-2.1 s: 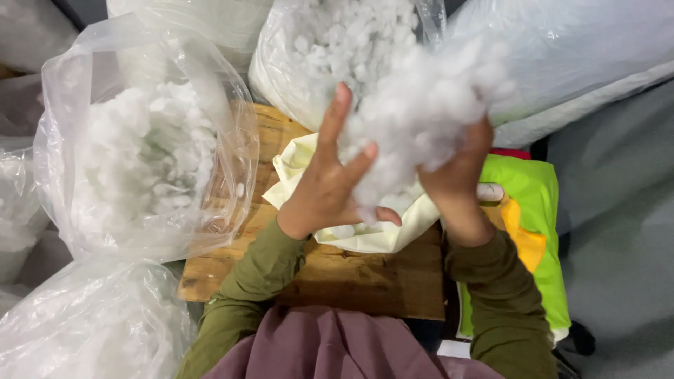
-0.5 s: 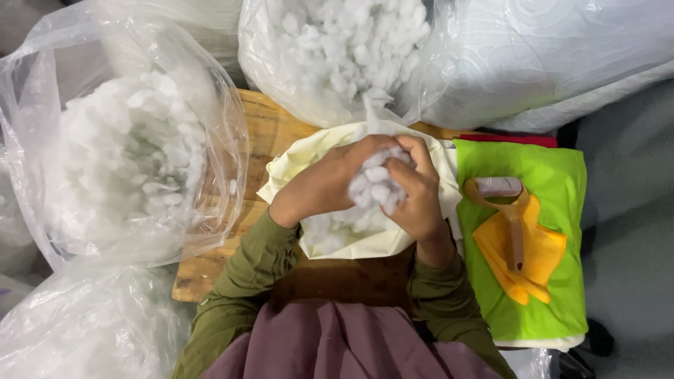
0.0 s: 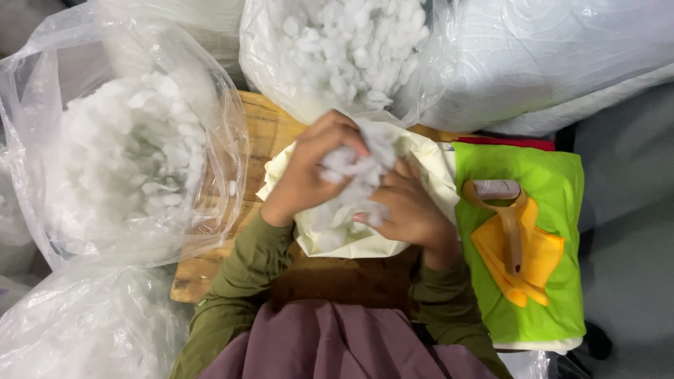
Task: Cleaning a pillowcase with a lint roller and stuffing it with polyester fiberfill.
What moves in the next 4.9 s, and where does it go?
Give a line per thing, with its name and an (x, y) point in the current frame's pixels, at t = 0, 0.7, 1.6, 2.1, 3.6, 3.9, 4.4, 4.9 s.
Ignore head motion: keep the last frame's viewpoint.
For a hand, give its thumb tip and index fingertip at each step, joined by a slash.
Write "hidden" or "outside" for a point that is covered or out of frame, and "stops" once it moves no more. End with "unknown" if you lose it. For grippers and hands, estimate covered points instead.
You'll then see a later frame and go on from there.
cream fabric pillowcase: (358, 195) (358, 195) (358, 195) (364, 188) (382, 309) (388, 304) (371, 242) (371, 236)
clump of white fiberfill: (356, 174) (346, 186) (358, 179) hidden hidden hidden hidden hidden
left hand: (364, 174)/(365, 154) (332, 196)/(354, 145) (339, 172)/(348, 145) (267, 180)/(262, 155) (243, 261)/(239, 255) (204, 204)/(228, 171) (259, 293)/(284, 297) (366, 272)/(357, 226)
right hand: (363, 211)/(364, 195) (348, 193)/(341, 180) (389, 184)/(382, 165) (464, 193)/(452, 184) (562, 278)/(556, 260) (560, 241)/(561, 231) (479, 284)/(460, 259) (474, 283)/(463, 247)

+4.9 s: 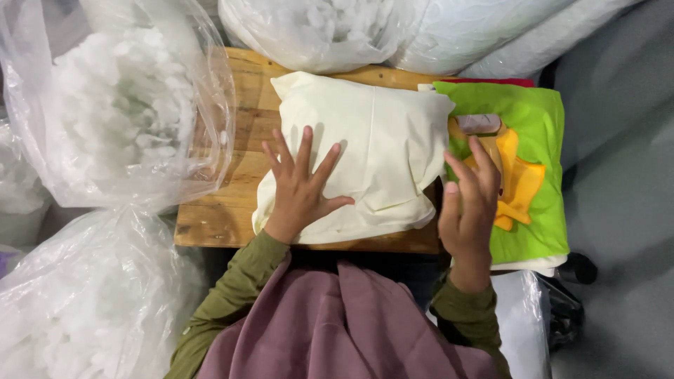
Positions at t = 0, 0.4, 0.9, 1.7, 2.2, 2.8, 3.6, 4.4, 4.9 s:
left hand: (356, 201)/(342, 149) (352, 203)/(320, 148) (351, 201)/(307, 133) (320, 104)/(293, 76) (329, 98)/(289, 73) (319, 96)/(287, 72) (322, 101)/(284, 70) (320, 200)/(285, 146) (367, 208)/(365, 134)
right hand: (452, 185)/(440, 155) (361, 153)/(366, 120) (472, 156)/(487, 134) (381, 117)/(394, 92) (421, 111)/(425, 94) (410, 111)/(424, 86) (412, 114)/(428, 91) (398, 204)/(408, 185) (364, 167)/(369, 132)

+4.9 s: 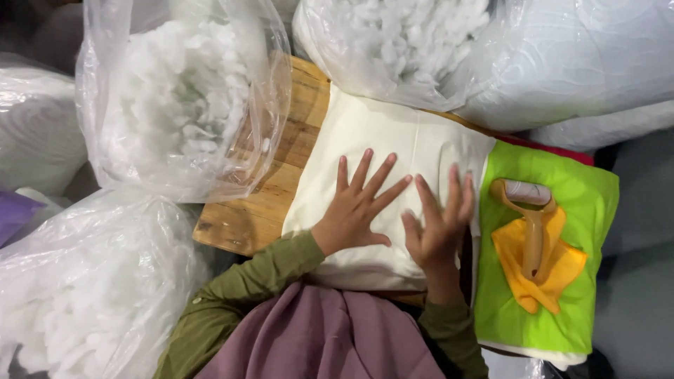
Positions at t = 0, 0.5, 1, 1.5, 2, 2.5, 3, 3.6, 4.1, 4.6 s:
cream fabric pillowcase: (384, 189) (389, 183) (383, 182) (385, 184) (421, 200) (367, 208) (384, 187) (379, 184) (380, 181) (379, 188)
left hand: (390, 252)/(408, 180) (387, 202)/(375, 135) (364, 207)/(348, 154) (373, 260)/(362, 208) (427, 254)/(466, 181) (303, 205)/(301, 192) (345, 235)/(325, 236) (383, 176)/(382, 137) (365, 137)/(347, 103) (357, 140)/(331, 102)
right hand: (399, 214)/(414, 180) (391, 191)/(405, 160) (429, 220)/(445, 190) (369, 277)/(403, 237) (433, 299)/(508, 309) (428, 268)/(485, 225) (390, 204)/(410, 169) (370, 199)/(387, 162) (412, 167)/(434, 138) (415, 182)/(440, 151)

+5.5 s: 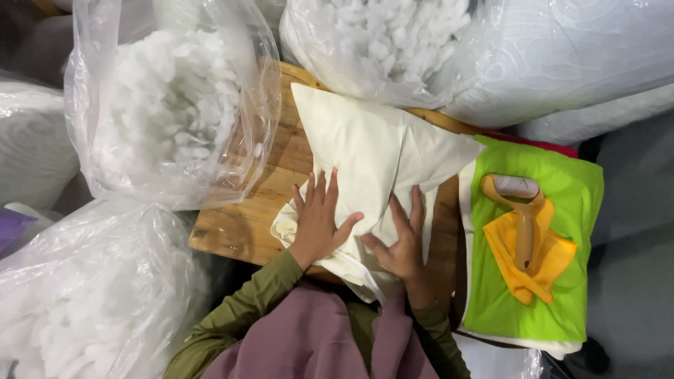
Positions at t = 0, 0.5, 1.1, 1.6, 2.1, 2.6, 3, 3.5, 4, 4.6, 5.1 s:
cream fabric pillowcase: (374, 184) (374, 186) (371, 186) (368, 189) (376, 193) (394, 206) (403, 196) (402, 175) (399, 174) (382, 166) (380, 168)
left hand: (360, 217)/(333, 169) (372, 264)/(349, 181) (335, 115)/(313, 94) (317, 176)/(317, 158) (320, 235)/(328, 223) (301, 162)/(322, 151) (304, 145)/(337, 132) (290, 125)/(316, 105) (293, 104)/(313, 94) (279, 109)/(293, 110) (405, 172)/(423, 165)
right hand: (366, 237)/(394, 193) (385, 247)/(410, 205) (426, 139)/(442, 118) (369, 296)/(383, 260) (435, 267)/(429, 256) (505, 226)/(503, 189) (536, 186)/(522, 166) (525, 184)/(529, 191) (549, 178)/(517, 152) (497, 167)/(496, 153) (490, 200)/(501, 176)

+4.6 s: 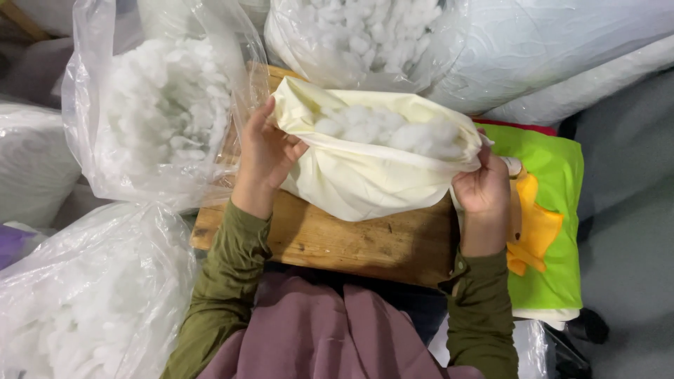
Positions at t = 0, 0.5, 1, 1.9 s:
left hand: (273, 97)/(286, 100) (395, 146)/(411, 136) (377, 190)/(374, 195) (368, 147)/(366, 139)
right hand: (481, 145)/(480, 132) (477, 173)/(486, 149) (390, 163)/(383, 153) (389, 161)/(375, 140)

